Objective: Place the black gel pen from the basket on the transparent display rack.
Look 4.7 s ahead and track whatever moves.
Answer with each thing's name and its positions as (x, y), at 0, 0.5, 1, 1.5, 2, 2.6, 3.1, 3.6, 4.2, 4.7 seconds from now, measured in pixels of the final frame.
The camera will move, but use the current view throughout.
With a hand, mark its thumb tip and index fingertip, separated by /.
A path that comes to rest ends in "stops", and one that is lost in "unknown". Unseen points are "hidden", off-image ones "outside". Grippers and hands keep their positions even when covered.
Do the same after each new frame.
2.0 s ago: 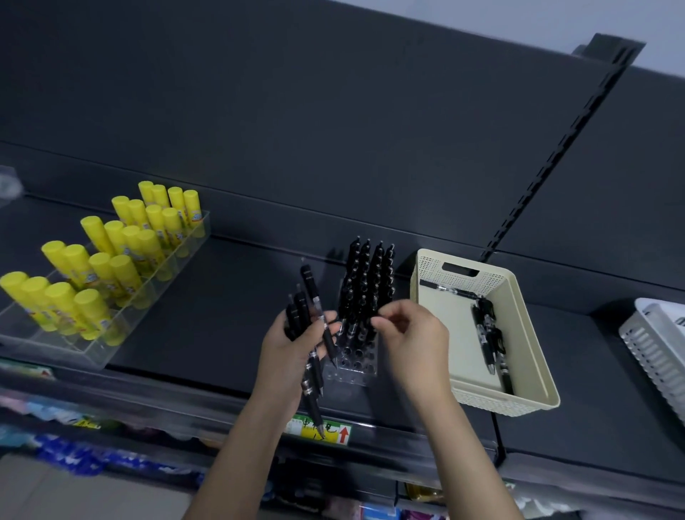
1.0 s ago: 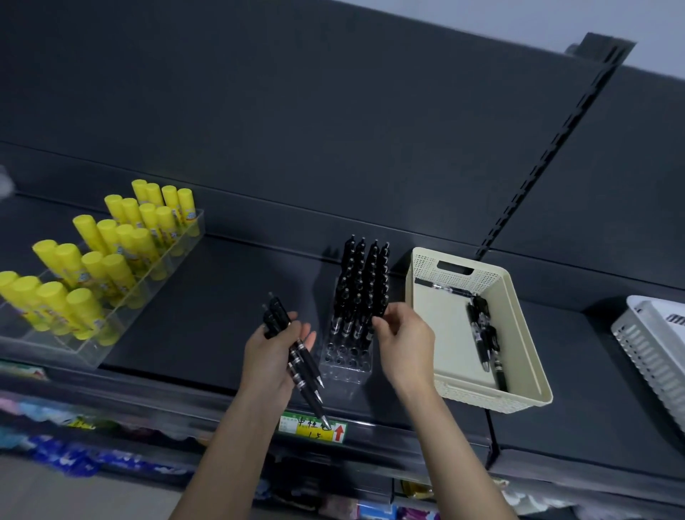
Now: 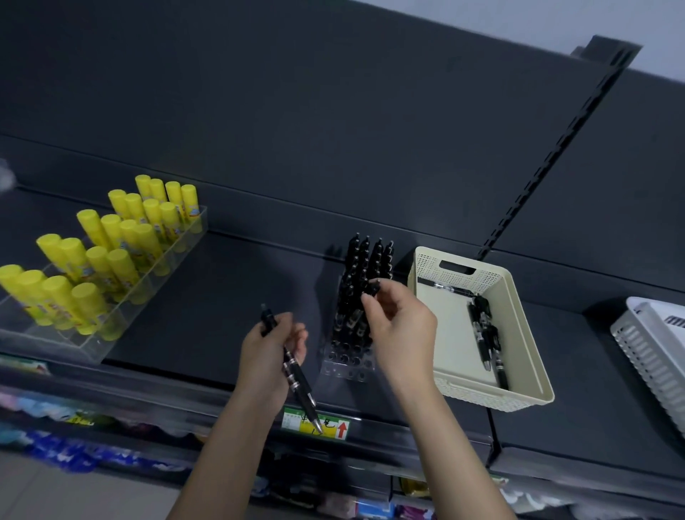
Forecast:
bunch of black gel pens: (290, 365) (290, 369) (308, 364) (292, 377) (304, 345) (351, 337) (395, 303) (378, 317) hidden hidden
black gel pen: (364, 300) (344, 316) hidden hidden hidden hidden hidden hidden hidden hidden
black gel pen: hidden (291, 341) (348, 315) (375, 304) (357, 319) hidden hidden hidden hidden hidden
left hand: (291, 318)/(295, 315) (304, 324)/(301, 307) (346, 327)/(349, 323) (293, 312)/(291, 312) (307, 326)/(303, 306) (361, 334)/(358, 314) (349, 362)/(334, 318) (353, 371)/(345, 312) (339, 362)/(333, 330) (410, 355)/(412, 329)
right hand: (365, 295)/(365, 283) (342, 310)/(349, 304) (346, 301)/(350, 295) (372, 293)/(380, 289) (352, 309)/(359, 301) (360, 313)/(363, 311) (393, 300)/(402, 304) (374, 315)/(380, 315) (392, 338)/(388, 323) (457, 338)/(453, 330)

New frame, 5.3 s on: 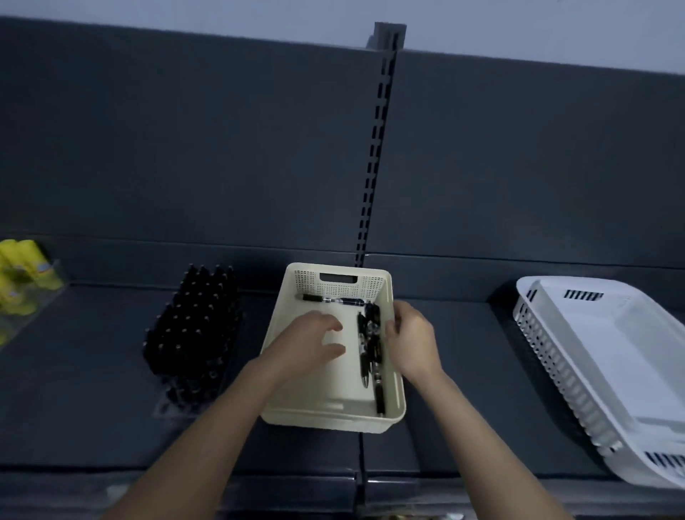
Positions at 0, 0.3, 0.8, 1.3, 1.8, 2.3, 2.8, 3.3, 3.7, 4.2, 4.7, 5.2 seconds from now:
bunch of black gel pens: (370, 345) (370, 345) (366, 340) (364, 347) (350, 336) (311, 286) (287, 264) (102, 248) (55, 338) (80, 375) (63, 381) (53, 390)
black gel pen: hidden hidden hidden hidden hidden (343, 353) (332, 349) (229, 303) (213, 340) (215, 353) (211, 369) (197, 373)
left hand: (343, 345)/(342, 324) (329, 321)/(333, 299) (360, 323)/(359, 326) (372, 332)/(356, 321) (352, 334)/(342, 321) (319, 289)/(313, 283) (297, 266)/(291, 262) (145, 244)/(141, 250) (93, 311)/(93, 317) (106, 351)/(116, 351) (96, 360)/(101, 367) (97, 370)/(101, 375)
right hand: (397, 323)/(384, 321) (395, 322)/(385, 324) (395, 317)/(382, 312) (394, 318)/(382, 315) (393, 319)/(382, 314) (345, 310)/(347, 316) (311, 330)/(314, 329) (230, 335)/(231, 340) (207, 344)/(210, 357) (211, 353)/(222, 365) (211, 375)/(211, 387) (213, 362)/(199, 367)

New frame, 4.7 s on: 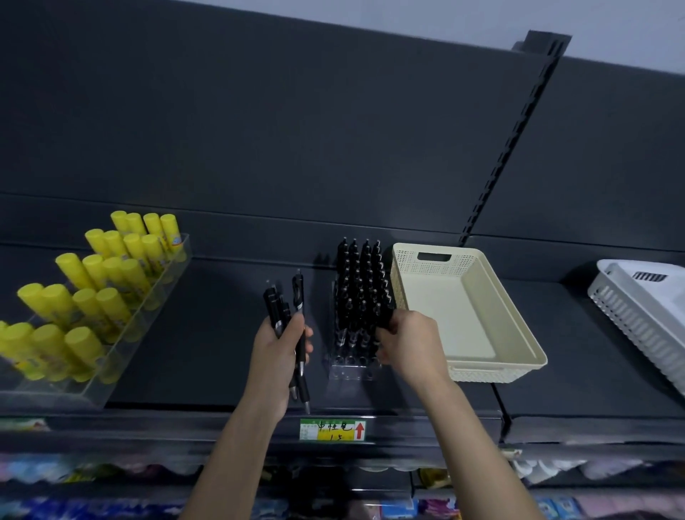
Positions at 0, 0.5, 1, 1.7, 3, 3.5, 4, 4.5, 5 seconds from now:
bunch of black gel pens: (289, 327) (303, 330) (308, 331) (300, 333) (331, 344) (283, 363) (294, 357) (295, 350) (300, 350)
black gel pen: hidden (324, 303) (327, 304) (320, 304) (367, 335) (360, 319) (344, 336) (344, 340) (342, 342)
left hand: (301, 313)/(303, 319) (319, 318)/(325, 322) (324, 319)/(328, 323) (315, 322)/(320, 328) (349, 339)/(353, 330) (295, 352)/(294, 346) (304, 343)/(310, 341) (305, 341)/(309, 340) (312, 343)/(317, 340)
right hand: (382, 330)/(387, 339) (396, 317)/(397, 318) (386, 315)/(386, 321) (388, 324)/(389, 333) (363, 324)/(375, 346) (350, 313)/(368, 331) (336, 329)/(355, 345) (337, 334)/(354, 345) (335, 337)/(356, 351)

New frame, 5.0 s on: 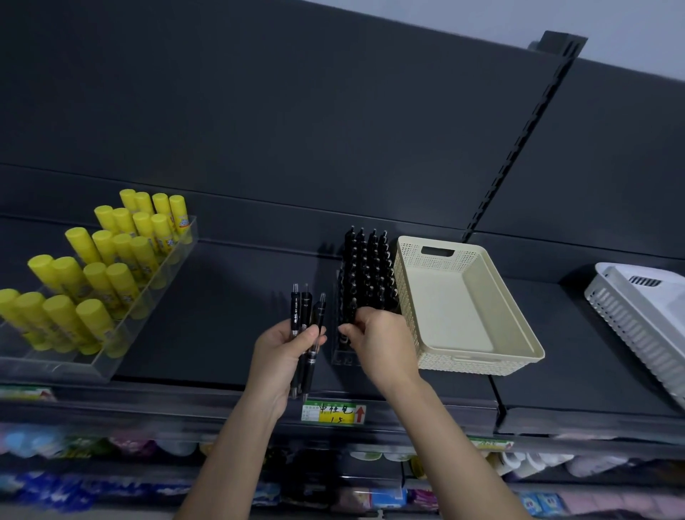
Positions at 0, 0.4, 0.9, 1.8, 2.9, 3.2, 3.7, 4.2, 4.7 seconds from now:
bunch of black gel pens: (306, 332) (326, 337) (306, 333) (302, 329) (318, 318) (326, 323) (373, 326) (414, 311) (391, 326)
black gel pen: (317, 335) (345, 332) (388, 301) (369, 317) hidden hidden hidden hidden hidden
black gel pen: hidden hidden hidden (322, 315) (380, 323) (379, 322) hidden hidden hidden
left hand: (319, 326)/(324, 324) (340, 337)/(347, 331) (319, 326)/(325, 321) (318, 328)/(322, 316) (323, 338)/(331, 321) (332, 342)/(328, 332) (367, 355)/(369, 338) (349, 347)/(331, 307) (344, 351)/(342, 319)
right hand: (341, 321)/(361, 337) (339, 327)/(352, 341) (385, 293)/(385, 289) (364, 313)/(373, 306) (379, 321)/(387, 334) (377, 321)/(386, 336) (367, 335)/(377, 344) (419, 313)/(415, 317) (397, 324)/(398, 338)

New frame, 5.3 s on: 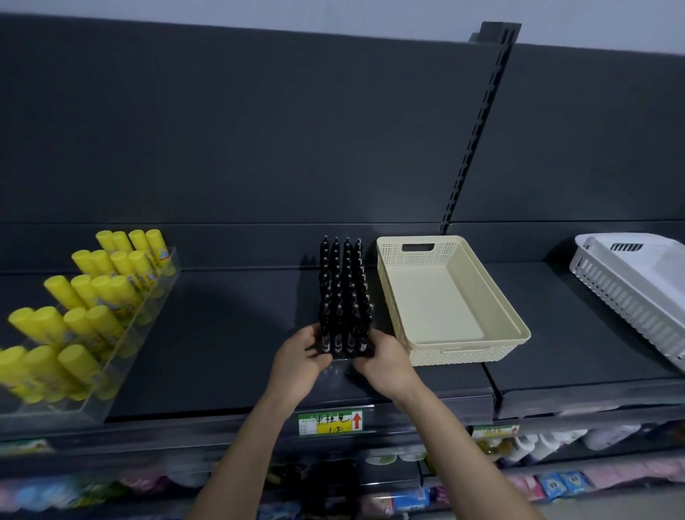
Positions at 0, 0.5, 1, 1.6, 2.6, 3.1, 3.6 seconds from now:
cream plastic basket: (446, 299) (446, 299) (446, 299) (449, 299) (616, 270) outside outside
transparent pen display rack: (346, 306) (322, 305) (313, 300) stops
left hand: (327, 359)/(327, 326) (304, 359)/(312, 329) (315, 286)/(301, 247) (406, 303)/(403, 287) (552, 273)/(551, 253) outside outside
right hand: (359, 361)/(348, 342) (335, 356)/(329, 334) (387, 300)/(383, 283) (513, 306)/(507, 302) outside/(668, 281) outside outside

